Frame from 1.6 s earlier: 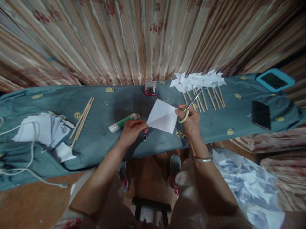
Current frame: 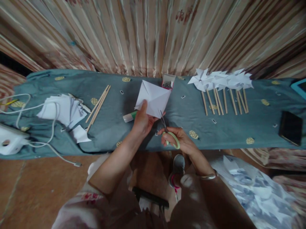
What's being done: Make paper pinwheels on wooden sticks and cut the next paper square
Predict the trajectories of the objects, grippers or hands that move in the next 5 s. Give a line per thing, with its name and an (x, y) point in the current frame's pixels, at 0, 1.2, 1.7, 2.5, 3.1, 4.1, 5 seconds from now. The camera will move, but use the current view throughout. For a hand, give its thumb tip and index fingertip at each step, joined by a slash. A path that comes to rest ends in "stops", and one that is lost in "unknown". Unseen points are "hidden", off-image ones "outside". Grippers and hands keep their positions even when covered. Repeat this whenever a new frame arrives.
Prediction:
creased white paper square: (153, 99) (155, 101) (154, 101) (155, 101) (156, 103) stops
left hand: (146, 100)/(152, 97) (148, 102)/(153, 100) (147, 102)/(153, 100) (147, 102)/(153, 99) (150, 103)/(156, 101) stops

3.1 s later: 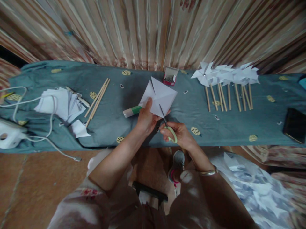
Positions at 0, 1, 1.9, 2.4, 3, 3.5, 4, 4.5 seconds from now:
creased white paper square: (158, 97) (159, 98) (158, 99) (157, 97) (154, 97) (171, 115) (175, 109) (173, 107)
green-handled scissors: (166, 125) (167, 124) (167, 124) (167, 125) (181, 124) (198, 112) (198, 110) (196, 111)
left hand: (151, 98)/(157, 96) (152, 99)/(158, 97) (151, 100)/(159, 97) (149, 98)/(156, 96) (148, 95)/(151, 94) (169, 110)/(170, 111) (161, 97)/(175, 102) (179, 112)/(178, 109)
right hand: (159, 131)/(161, 133) (159, 131)/(161, 132) (159, 131)/(162, 133) (159, 132)/(162, 133) (174, 130)/(174, 132) (183, 118)/(188, 113) (184, 113)/(188, 111) (182, 111)/(187, 111)

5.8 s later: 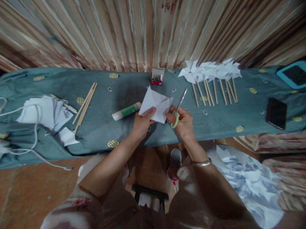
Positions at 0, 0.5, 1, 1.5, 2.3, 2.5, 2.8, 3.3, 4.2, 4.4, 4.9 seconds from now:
creased white paper square: (156, 104) (162, 106) (169, 111) (173, 112) (176, 107) (175, 105) (162, 106) (157, 111) (147, 102) (144, 100) (143, 99)
green-handled scissors: (177, 109) (181, 109) (192, 109) (198, 109) (202, 104) (199, 104) (187, 104) (178, 107) (171, 121) (168, 124) (164, 134)
left hand: (157, 108)/(154, 107) (161, 110)/(157, 111) (168, 113)/(161, 114) (164, 118)/(160, 121) (153, 114)/(150, 114) (169, 124)/(165, 116) (174, 124)/(167, 117) (163, 119)/(158, 114) (152, 110)/(148, 108) (151, 109)/(146, 107) (151, 107)/(145, 105)
right hand: (164, 114)/(170, 112) (166, 112)/(171, 109) (178, 111)/(181, 109) (185, 111)/(188, 109) (187, 106)/(191, 104) (183, 105)/(188, 103) (171, 107)/(177, 104) (163, 111)/(169, 108) (160, 126)/(160, 123) (158, 136)/(158, 126) (161, 145)/(156, 139)

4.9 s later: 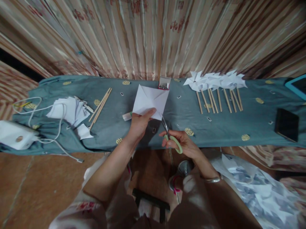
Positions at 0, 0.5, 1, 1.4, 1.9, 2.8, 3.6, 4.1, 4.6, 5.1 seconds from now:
creased white paper square: (151, 102) (155, 104) (155, 104) (157, 104) (156, 103) (157, 104) (158, 106) stops
left hand: (157, 109)/(153, 107) (161, 111)/(156, 110) (161, 111)/(156, 111) (159, 113)/(155, 115) (159, 113)/(155, 114) (159, 114)/(156, 114) (161, 116)/(158, 116) stops

